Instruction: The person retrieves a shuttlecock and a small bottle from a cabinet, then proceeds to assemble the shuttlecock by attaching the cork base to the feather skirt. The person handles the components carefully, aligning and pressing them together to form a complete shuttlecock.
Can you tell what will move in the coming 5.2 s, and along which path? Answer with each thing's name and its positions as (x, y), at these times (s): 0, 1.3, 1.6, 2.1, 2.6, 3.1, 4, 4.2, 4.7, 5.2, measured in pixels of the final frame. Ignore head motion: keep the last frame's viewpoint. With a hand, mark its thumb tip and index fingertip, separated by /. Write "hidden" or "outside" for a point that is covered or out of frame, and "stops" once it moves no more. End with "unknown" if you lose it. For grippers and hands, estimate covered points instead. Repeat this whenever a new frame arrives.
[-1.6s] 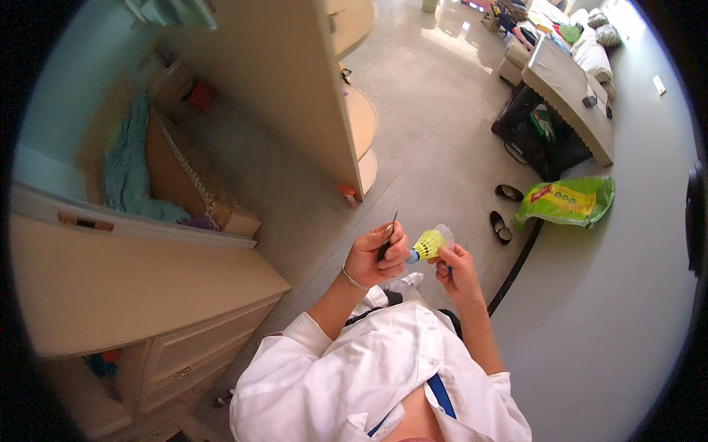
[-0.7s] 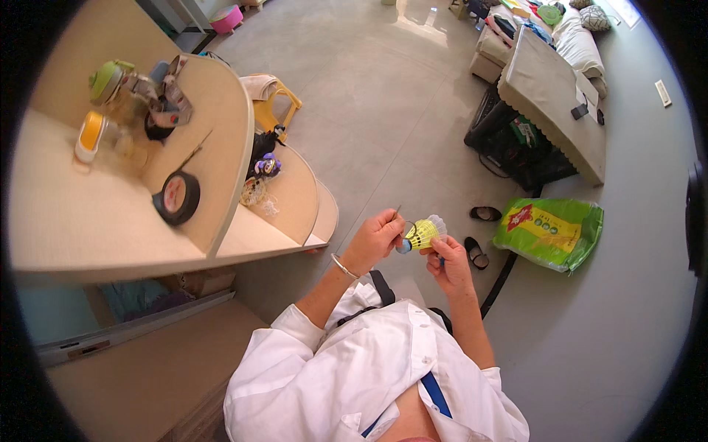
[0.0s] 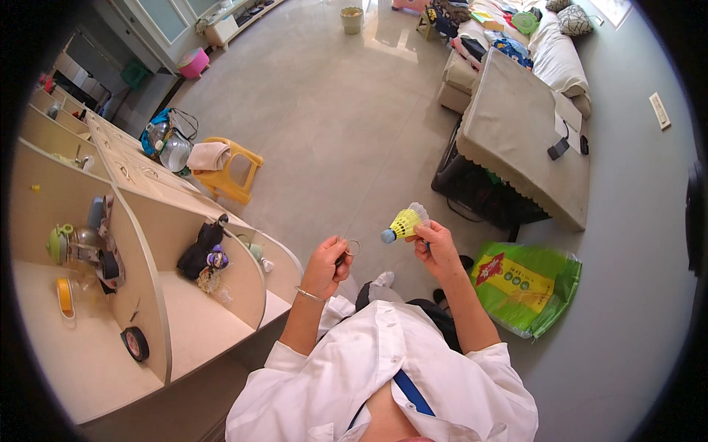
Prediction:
yellow shuttlecock with blue base: (405, 223) (370, 87) (365, 77) (346, 46) (342, 34) (344, 13) outside outside outside outside
keychain with small black knife: (345, 253) (356, 100) hidden hidden hidden hidden hidden hidden hidden outside
small blue scrap: (427, 245) hidden (385, 71) (379, 33) (379, 37) (376, 17) outside outside hidden hidden
left hand: (344, 241)/(345, 250) (357, 92)/(359, 96) (357, 76)/(364, 77) (340, 41)/(347, 42) (336, 29)/(342, 30) (337, 10)/(342, 11) outside outside outside outside
right hand: (418, 227)/(416, 227) (382, 89)/(378, 89) (375, 71)/(371, 72) (382, 23)/(369, 29) (379, 36)/(377, 35) (376, 14)/(375, 16) outside outside outside outside

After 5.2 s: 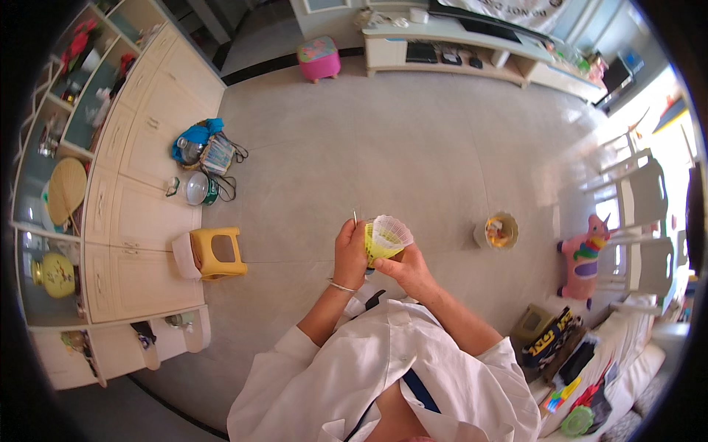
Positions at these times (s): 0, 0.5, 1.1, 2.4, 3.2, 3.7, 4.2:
yellow shuttlecock with blue base: (383, 241) (320, 207) (354, 178) hidden (356, 184) (357, 188) (344, 195)
keychain with small black knife: (355, 220) (305, 204) (304, 193) (312, 192) (316, 197) (322, 209) (316, 227)
left hand: (362, 224)/(369, 228) (297, 194)/(303, 200) (292, 182)/(299, 182) (298, 185)/(303, 182) (303, 191)/(308, 189) (309, 203)/(315, 203) (303, 224)/(308, 223)
right hand: (374, 262)/(384, 222) (322, 206)/(320, 191) (357, 174)/(346, 167) unknown

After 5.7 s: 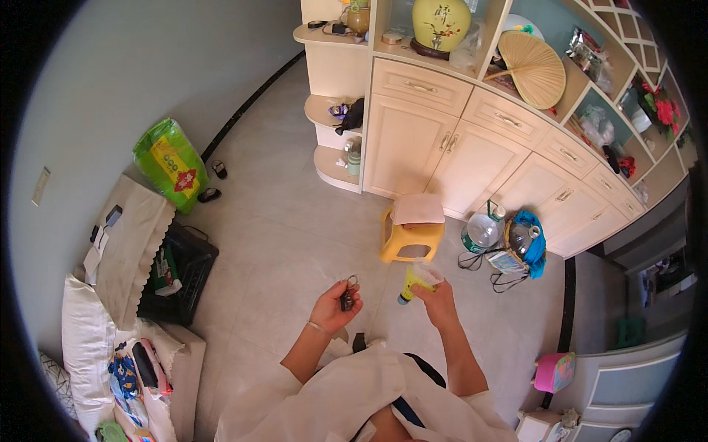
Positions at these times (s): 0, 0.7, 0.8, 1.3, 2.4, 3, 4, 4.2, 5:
yellow shuttlecock with blue base: (417, 283) (369, 164) (359, 159) (360, 144) (330, 216) (336, 341) (309, 434) outside outside
keychain with small black knife: (348, 296) (292, 230) (287, 228) (299, 227) (289, 262) (293, 378) outside outside outside
left hand: (343, 282)/(347, 283) (285, 218)/(290, 220) (281, 217)/(284, 219) (290, 218)/(294, 219) (274, 264)/(279, 261) (279, 383)/(284, 381) outside outside outside
right hand: (414, 287)/(416, 270) (363, 173)/(380, 151) (356, 164)/(377, 137) (360, 144)/(363, 135) (326, 209)/(312, 207) (319, 346)/(308, 348) outside outside outside

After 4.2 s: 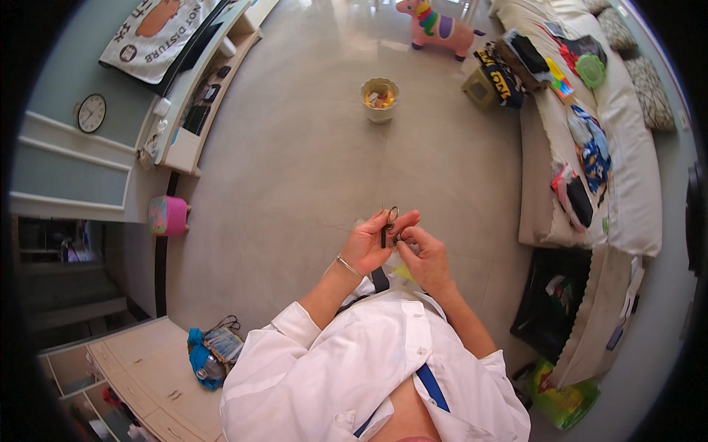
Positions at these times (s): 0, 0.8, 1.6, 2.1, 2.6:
yellow shuttlecock with blue base: (403, 272) (368, 143) (431, 115) (436, 98) (423, 86)
keychain with small black knife: (388, 231) (357, 114) (418, 89) (416, 70) (414, 66)
left hand: (385, 210)/(393, 216) (357, 102)/(363, 104) (412, 78)/(425, 78) (411, 60)/(418, 60) (409, 59)/(414, 61)
right hand: (401, 244)/(403, 235) (362, 124)/(367, 120) (428, 93)/(427, 93) (432, 76)/(426, 79) (420, 66)/(417, 68)

